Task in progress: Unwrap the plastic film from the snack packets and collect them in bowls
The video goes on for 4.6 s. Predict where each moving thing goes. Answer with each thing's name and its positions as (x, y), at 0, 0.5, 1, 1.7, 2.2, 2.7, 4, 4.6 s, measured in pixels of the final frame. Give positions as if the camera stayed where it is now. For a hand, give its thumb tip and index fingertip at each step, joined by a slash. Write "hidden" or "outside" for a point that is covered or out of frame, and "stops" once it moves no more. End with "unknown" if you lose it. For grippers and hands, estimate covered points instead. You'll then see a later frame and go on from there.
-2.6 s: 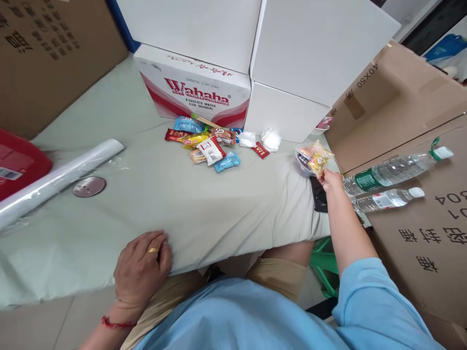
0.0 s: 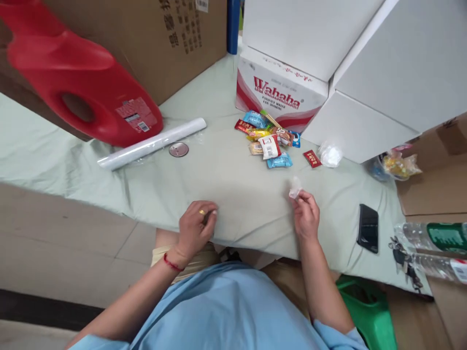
clear plastic film cover: (295, 189) (279, 210) (276, 224) (283, 229) (284, 226) (279, 198) (279, 189) (273, 191)
left hand: (215, 210)/(220, 211) (280, 217)/(267, 219) (281, 234)/(268, 232) (274, 209)/(272, 195) (288, 209)/(282, 219) (249, 164)/(250, 169) (250, 189)/(247, 185) (245, 197)/(239, 200)
right hand: (298, 196)/(297, 192) (295, 221)/(294, 223) (286, 226)/(285, 221) (302, 223)/(303, 225) (304, 221)/(305, 215) (318, 233)/(314, 232) (307, 198)/(305, 198) (290, 206)/(298, 192)

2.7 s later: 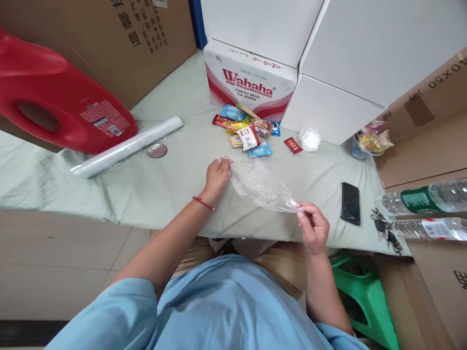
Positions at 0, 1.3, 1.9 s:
left hand: (228, 157)/(231, 162) (232, 181)/(230, 177) (229, 189)/(223, 192)
right hand: (298, 212)/(296, 211) (288, 181)/(288, 183) (273, 191)/(280, 177)

